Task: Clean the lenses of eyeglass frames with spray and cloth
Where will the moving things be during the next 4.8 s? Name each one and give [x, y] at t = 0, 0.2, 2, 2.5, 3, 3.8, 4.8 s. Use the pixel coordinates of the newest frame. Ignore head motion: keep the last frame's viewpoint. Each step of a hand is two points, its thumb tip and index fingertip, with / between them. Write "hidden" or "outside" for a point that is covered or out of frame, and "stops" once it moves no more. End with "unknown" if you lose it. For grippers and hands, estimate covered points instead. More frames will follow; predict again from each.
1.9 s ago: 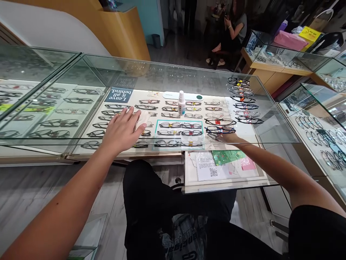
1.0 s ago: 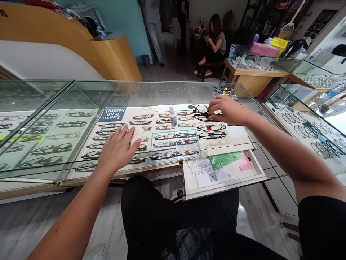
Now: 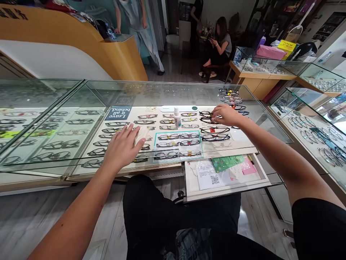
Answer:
bunch of reddish and clear eyeglass frames: hidden hidden hidden hidden [211, 141] [209, 100] [207, 94]

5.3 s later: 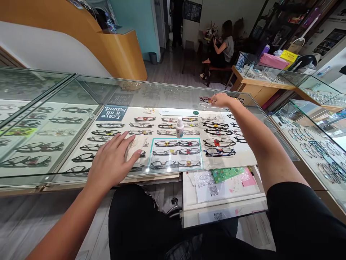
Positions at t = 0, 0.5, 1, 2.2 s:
bunch of dark eyeglass frames with yellow tag: [217, 128] [217, 128] [217, 127] [212, 112]
right hand: [211, 105]/[211, 105] [210, 102]/[210, 104] [216, 127]/[217, 125] [215, 114]/[212, 113]

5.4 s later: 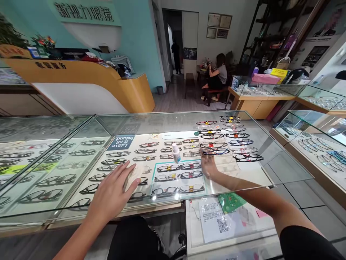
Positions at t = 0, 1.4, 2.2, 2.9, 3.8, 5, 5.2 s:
bunch of black eyeglass frames with red and orange tags: [191, 181] [191, 181] [191, 181] [191, 181] [192, 181] [204, 187] [211, 196]
left hand: [137, 177]/[136, 166] [139, 179]/[136, 163] [139, 178]/[137, 164] [136, 175]/[136, 166] [196, 183]/[197, 179] [209, 193]/[206, 188] [213, 203]/[210, 202]

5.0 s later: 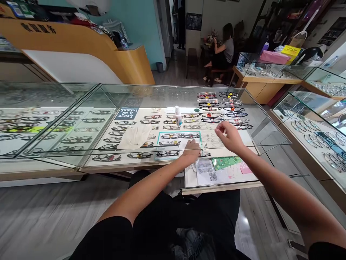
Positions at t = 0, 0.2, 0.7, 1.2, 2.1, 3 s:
small white spray bottle: [178, 116] [178, 116] [205, 105] [282, 108] [271, 112] hidden
bunch of black eyeglass frames with red and orange tags: [199, 151] [204, 155] [221, 171] [189, 115] [185, 115] [188, 117]
left hand: [202, 156]/[201, 153] [205, 161]/[203, 161] [219, 180]/[215, 177] [189, 120]/[183, 121] [185, 120]/[182, 119] [194, 125]/[192, 126]
right hand: [215, 130]/[217, 131] [182, 120]/[186, 111] [199, 107]/[201, 108] [273, 108]/[276, 108] [264, 112]/[264, 112] [270, 110]/[275, 109]

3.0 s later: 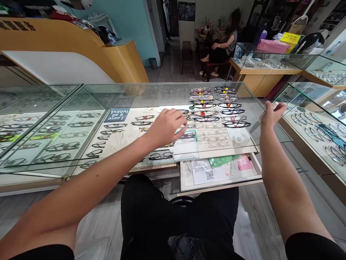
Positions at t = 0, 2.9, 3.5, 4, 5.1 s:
black oval eyeglass frame: [187, 136] hidden [188, 141] [175, 105] [175, 107]
left hand: [185, 126]/[184, 127] [146, 124]/[146, 122] stops

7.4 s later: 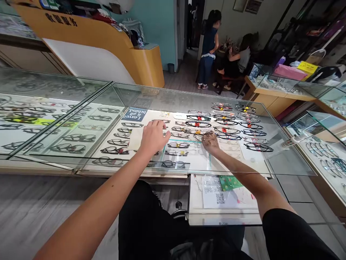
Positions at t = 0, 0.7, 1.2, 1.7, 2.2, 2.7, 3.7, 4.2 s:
thin eyeglass frames with yellow tag: [202, 137] [221, 205] [200, 102] [198, 103] [198, 104] [200, 102] stops
shallow wooden drawer with papers: [229, 195] [229, 195] [229, 195] [229, 195] [229, 195] [229, 195] [238, 187] [227, 182]
left hand: [167, 131]/[166, 129] [173, 135]/[168, 131] [173, 134]/[167, 130] [173, 135]/[166, 131] [173, 134]/[167, 131] [171, 132]/[172, 129] [198, 176]/[200, 156] [192, 168]/[195, 155]
right hand: [200, 140]/[200, 140] [228, 198]/[231, 202] [201, 103]/[202, 105] [198, 105]/[198, 108] [202, 100]/[199, 99] [240, 152]/[239, 155] [270, 159]/[268, 161] [251, 168]/[260, 155]

